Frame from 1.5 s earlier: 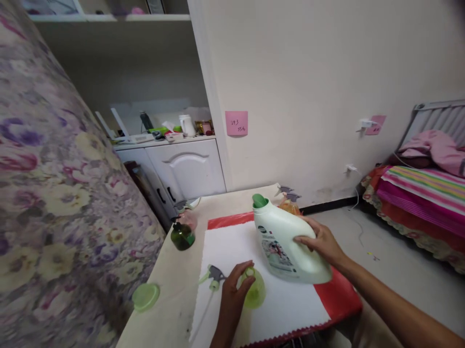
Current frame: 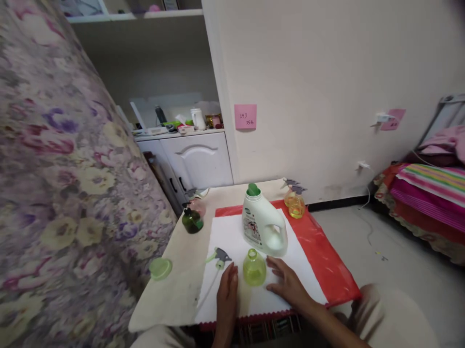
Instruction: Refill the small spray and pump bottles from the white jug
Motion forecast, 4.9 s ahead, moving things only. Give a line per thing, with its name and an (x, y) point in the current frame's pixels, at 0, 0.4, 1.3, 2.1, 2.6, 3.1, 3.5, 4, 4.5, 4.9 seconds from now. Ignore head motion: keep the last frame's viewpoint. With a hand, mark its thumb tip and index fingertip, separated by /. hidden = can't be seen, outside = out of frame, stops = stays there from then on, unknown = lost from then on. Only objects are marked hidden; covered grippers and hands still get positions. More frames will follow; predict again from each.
yellow-green spray bottle: (254, 269) (254, 270) (261, 275) (261, 282) (261, 281) (262, 282) (264, 281) (267, 282) stops
grey and green trigger spray head: (221, 257) (221, 257) (218, 257) (214, 234) (215, 229) (234, 238) (247, 255) (248, 251) stops
left hand: (237, 274)/(234, 264) (219, 282)/(216, 275) (222, 261)/(218, 261) (225, 247)/(218, 242) (228, 242)/(219, 236) (244, 250)/(234, 241) (260, 268)/(251, 257) stops
right hand: (268, 286)/(267, 257) (258, 292)/(258, 252) (265, 294)/(263, 259) (267, 304)/(261, 263) (266, 303)/(261, 263) (266, 303)/(260, 263) (266, 302)/(261, 263) (272, 303)/(265, 262) stops

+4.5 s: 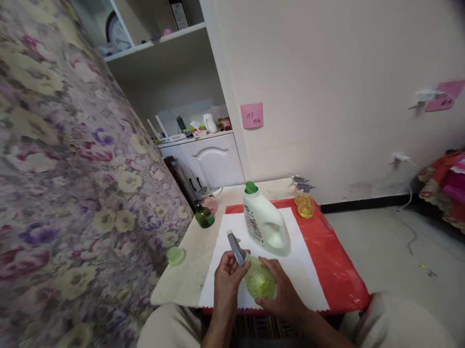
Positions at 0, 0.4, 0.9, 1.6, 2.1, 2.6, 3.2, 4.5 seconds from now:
yellow-green spray bottle: (259, 279) (258, 282) (256, 284) (256, 288) (257, 289) (257, 290) (257, 292) (260, 298)
grey and green trigger spray head: (236, 249) (236, 247) (239, 246) (240, 247) (241, 247) (242, 249) (244, 255) (248, 257)
left hand: (249, 261)/(243, 255) (247, 261)/(243, 253) (246, 258)/(245, 247) (246, 259)/(244, 251) (245, 261)/(242, 255) (244, 261)/(241, 251) (247, 260)/(246, 253) (256, 263)/(260, 257)
right hand: (263, 300)/(260, 259) (261, 301)/(257, 259) (259, 305)/(257, 264) (259, 311)/(256, 266) (259, 311)/(255, 264) (260, 314)/(254, 266) (263, 314)/(254, 266) (273, 330)/(255, 264)

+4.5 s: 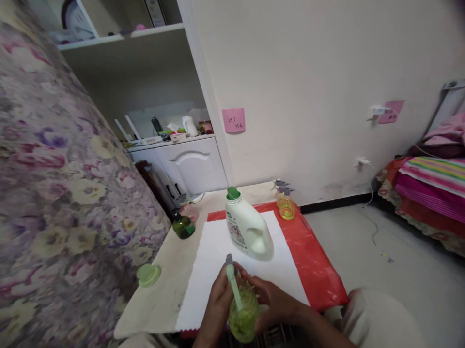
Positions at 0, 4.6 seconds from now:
yellow-green spray bottle: (244, 313) (292, 225)
grey and green trigger spray head: (231, 270) (290, 207)
dark green pump bottle: (183, 227) (204, 273)
black pump head with tube: (177, 214) (188, 253)
left hand: (239, 275)/(244, 268) (202, 280)/(201, 253)
right hand: (258, 347)/(239, 275) (246, 305)/(241, 277)

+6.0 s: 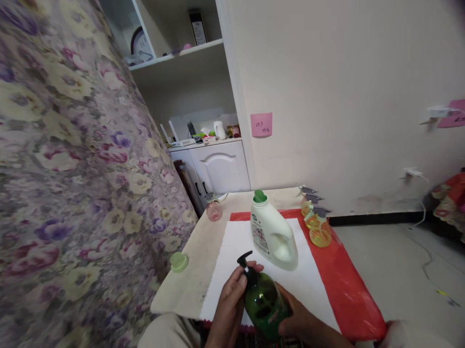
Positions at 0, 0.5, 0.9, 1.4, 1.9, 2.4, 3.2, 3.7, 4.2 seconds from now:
dark green pump bottle: (265, 304) (265, 307) (266, 307) (267, 306) (266, 307) (267, 305) (266, 301) (268, 292) (266, 288)
black pump head with tube: (247, 266) (244, 270) (245, 268) (246, 265) (246, 266) (246, 265) (218, 259) (200, 262) (225, 262)
left hand: (246, 276)/(253, 264) (249, 278)/(251, 269) (249, 278)/(251, 266) (253, 279)/(252, 266) (249, 276)/(251, 263) (254, 278)/(252, 262) (224, 264)/(222, 252) (199, 260)/(197, 255) (225, 261)/(227, 260)
right hand: (284, 339)/(260, 282) (284, 346)/(260, 284) (288, 345)/(260, 284) (287, 340)/(260, 285) (288, 342)/(261, 287) (288, 339)/(260, 284) (282, 342)/(264, 280) (276, 322)/(272, 273) (269, 313)/(271, 273)

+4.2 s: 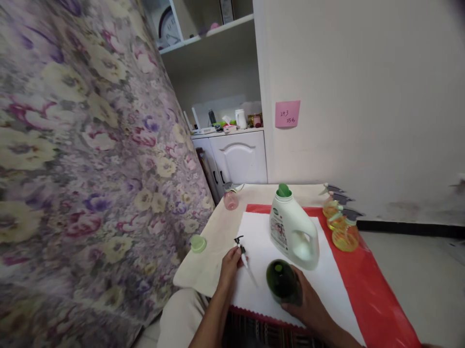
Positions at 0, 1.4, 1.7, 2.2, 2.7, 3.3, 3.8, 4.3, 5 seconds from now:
dark green pump bottle: (283, 280) (282, 281) (282, 281) (274, 270) (267, 268) (268, 262) stops
left hand: (242, 248)/(243, 247) (244, 256)/(243, 250) (242, 256)/(241, 249) (245, 258)/(243, 247) (242, 259)/(240, 249) (240, 264)/(241, 256) (237, 270)/(237, 260) (285, 313)/(291, 303) outside/(401, 342)
right hand: (285, 304)/(288, 266) (283, 302)/(290, 266) (282, 301)/(289, 265) (273, 292)/(283, 256) (267, 287)/(277, 256) (313, 306)/(318, 282) (357, 323)/(350, 300) (415, 335)/(408, 329) (400, 328)/(397, 329)

